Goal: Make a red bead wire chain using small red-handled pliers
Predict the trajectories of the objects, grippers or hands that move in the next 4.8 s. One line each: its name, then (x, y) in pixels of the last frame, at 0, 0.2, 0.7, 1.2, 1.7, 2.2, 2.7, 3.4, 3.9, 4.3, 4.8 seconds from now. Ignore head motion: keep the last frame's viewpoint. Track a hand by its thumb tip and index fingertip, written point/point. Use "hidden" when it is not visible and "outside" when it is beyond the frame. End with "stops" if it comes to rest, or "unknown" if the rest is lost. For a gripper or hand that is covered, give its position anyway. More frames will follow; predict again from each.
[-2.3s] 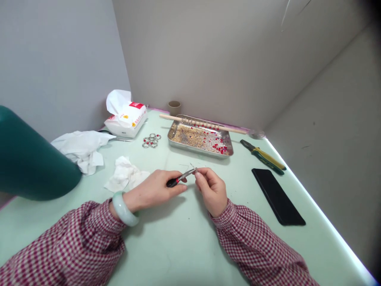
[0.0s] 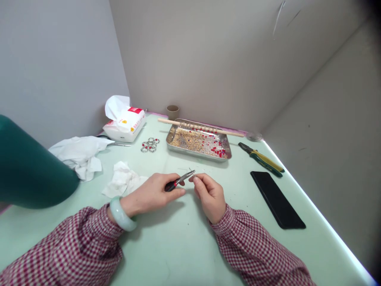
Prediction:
left hand: (186, 190)/(178, 193) (184, 189)/(179, 194) (185, 192)/(181, 192) (183, 191)/(176, 193) (183, 191)/(176, 192) (182, 189)/(174, 192) (182, 189)/(176, 191) (182, 190)/(179, 193) (178, 192)/(179, 195) (180, 191)/(176, 195) (182, 193)/(175, 196)

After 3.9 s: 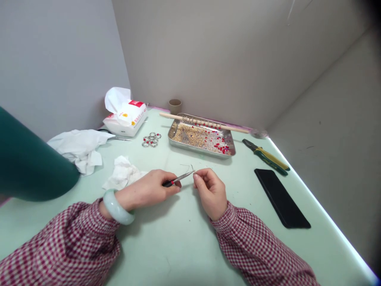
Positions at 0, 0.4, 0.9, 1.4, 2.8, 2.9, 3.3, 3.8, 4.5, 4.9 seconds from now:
left hand: (179, 188)/(180, 191) (181, 187)/(177, 191) (183, 189)/(176, 192) (184, 189)/(177, 191) (184, 188)/(184, 192) (185, 189)/(185, 193) (184, 182)/(179, 188) (185, 184)/(179, 191) (183, 186)/(176, 190) (183, 187)/(178, 190)

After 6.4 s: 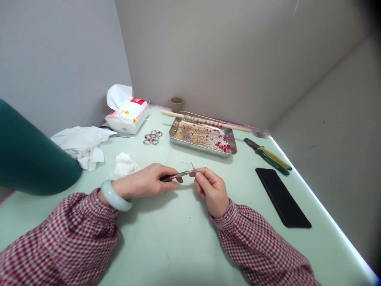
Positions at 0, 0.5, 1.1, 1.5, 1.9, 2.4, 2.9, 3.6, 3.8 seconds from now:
left hand: (178, 186)/(179, 187) (173, 189)/(178, 188) (172, 189)/(178, 188) (171, 186)/(176, 186) (172, 185)/(173, 188) (173, 183)/(167, 189) (178, 186)/(175, 188) (174, 187)/(168, 191) (176, 187)/(168, 192)

